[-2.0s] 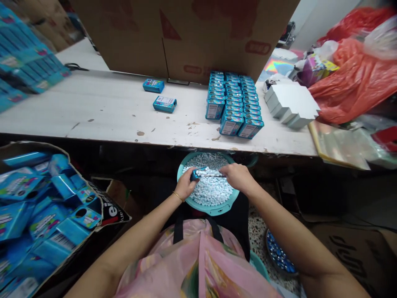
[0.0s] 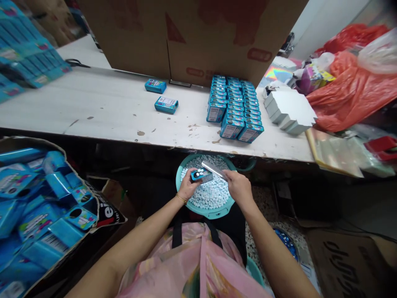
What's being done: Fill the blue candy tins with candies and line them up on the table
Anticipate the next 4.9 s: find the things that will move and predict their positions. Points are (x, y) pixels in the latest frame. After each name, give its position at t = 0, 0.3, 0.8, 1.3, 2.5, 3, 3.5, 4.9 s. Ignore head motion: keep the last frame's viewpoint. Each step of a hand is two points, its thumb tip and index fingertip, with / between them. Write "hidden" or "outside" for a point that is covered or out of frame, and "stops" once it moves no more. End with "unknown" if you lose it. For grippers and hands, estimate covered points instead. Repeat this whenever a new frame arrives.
blue candy tin: (201, 175) (196, 172) (196, 173) (195, 175) (203, 127) (215, 117) stops
blue candy tin: (166, 104) (166, 104) (166, 104) (166, 104) (166, 104) (166, 104) (173, 127) (176, 184)
narrow metal scoop: (214, 170) (208, 171) (206, 170) (210, 192) (239, 180) (226, 184) (214, 188) (210, 184)
left hand: (201, 180)/(198, 170) (198, 177)/(196, 167) (197, 177)/(195, 167) (190, 181)/(193, 170) (204, 130)/(200, 120) (188, 109)/(181, 100) (178, 129)/(173, 124) (181, 189)/(175, 180)
right hand: (228, 176)/(222, 172) (221, 179)/(215, 172) (221, 178)/(216, 171) (224, 195)/(217, 193) (253, 188)/(245, 183) unknown

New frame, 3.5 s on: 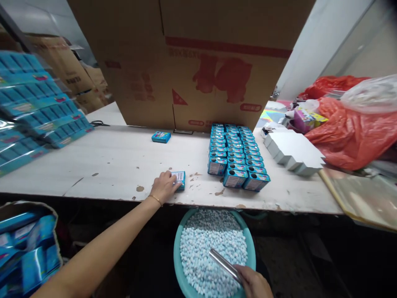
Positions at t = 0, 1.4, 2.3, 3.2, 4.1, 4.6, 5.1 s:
blue candy tin: (177, 180) (177, 261) (204, 247) (181, 244) (204, 245) (198, 243) (180, 244)
narrow metal scoop: (226, 265) (219, 254) (221, 258) (219, 253) (217, 255) (224, 248) (218, 250)
left hand: (181, 183)/(177, 177) (181, 273)/(176, 255) (203, 259)/(203, 242) (185, 256)/(179, 242) (202, 255)/(202, 238) (200, 253)/(197, 236) (186, 256)/(179, 241)
right hand: (241, 274)/(233, 268) (229, 257)/(224, 252) (237, 263)/(232, 260) (230, 254)/(225, 251) (236, 261)/(232, 262) (249, 258)/(240, 255) (222, 255)/(217, 250)

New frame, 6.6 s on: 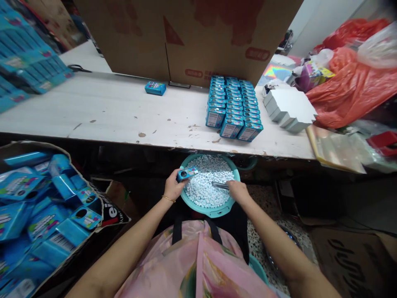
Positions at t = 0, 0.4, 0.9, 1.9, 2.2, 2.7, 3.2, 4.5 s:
blue candy tin: (187, 174) (181, 174) (195, 177) (187, 176) (183, 175) (196, 180) (193, 179) (197, 170)
narrow metal scoop: (220, 185) (210, 183) (209, 177) (212, 181) (212, 182) (206, 179) (210, 179) (227, 190)
left hand: (189, 179)/(185, 171) (184, 179)/(179, 172) (195, 182)/(194, 172) (187, 181)/(184, 173) (186, 180)/(181, 172) (195, 184)/(194, 174) (194, 183)/(192, 174) (192, 175)/(193, 166)
right hand: (230, 186)/(226, 186) (217, 183)/(214, 183) (223, 179)/(220, 182) unknown

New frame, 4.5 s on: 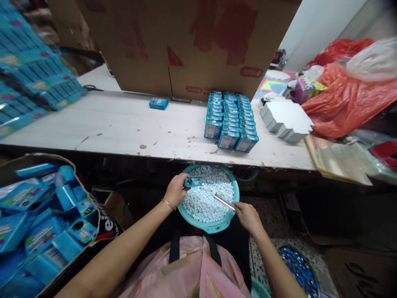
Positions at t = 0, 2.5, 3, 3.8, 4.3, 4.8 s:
blue candy tin: (193, 182) (210, 136) stops
blue candy tin: (158, 103) (163, 189) (189, 198) (184, 192) (192, 189) (192, 188)
narrow metal scoop: (225, 203) hidden (200, 177) (216, 200) (215, 195) (211, 187)
left hand: (190, 186)/(191, 177) (150, 186)/(169, 183) (184, 198)/(187, 192) (183, 193)/(183, 187) (190, 190)/(191, 184) (195, 195)/(195, 184)

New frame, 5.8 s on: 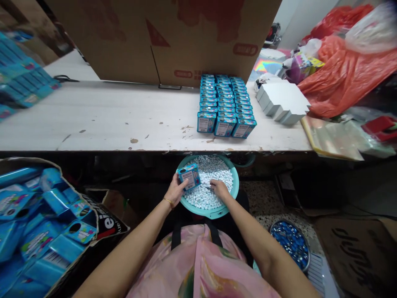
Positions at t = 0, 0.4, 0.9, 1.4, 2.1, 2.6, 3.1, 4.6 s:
narrow metal scoop: (207, 184) (214, 176) (206, 176) (207, 176) (210, 176) (210, 176) (207, 185) (210, 187)
left hand: (188, 179)/(185, 171) (189, 183)/(186, 173) (194, 186)/(194, 175) (185, 181)/(181, 173) (190, 184)/(187, 174) (191, 186)/(191, 175) (183, 183)/(179, 174) (183, 185)/(180, 176)
right hand: (212, 185)/(209, 185) (225, 179)/(221, 181) (219, 177)/(215, 177) unknown

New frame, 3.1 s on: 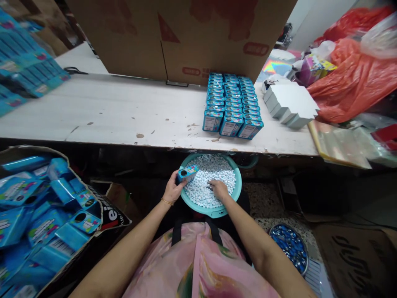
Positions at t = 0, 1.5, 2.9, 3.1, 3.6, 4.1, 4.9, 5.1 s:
blue candy tin: (187, 173) (189, 175) (207, 137) (213, 126) stops
blue candy tin: (86, 222) (86, 222) (86, 222) (86, 222) (86, 222) (84, 230) (117, 212) (171, 203)
narrow metal scoop: (210, 184) (212, 186) (233, 178) (225, 183) (208, 198) (208, 199) (213, 188) (213, 185)
left hand: (187, 180)/(184, 171) (187, 182)/(184, 172) (203, 141)/(202, 131) (208, 131)/(205, 122) (67, 204)/(40, 203) (83, 233)/(84, 219) (103, 212)/(102, 200) (165, 203)/(163, 192)
right hand: (212, 186)/(208, 183) (215, 187)/(211, 186) (246, 184)/(237, 180) (237, 189)/(229, 186) (216, 201)/(215, 200) (215, 202)/(214, 199) (221, 190)/(217, 188) (214, 185)/(211, 184)

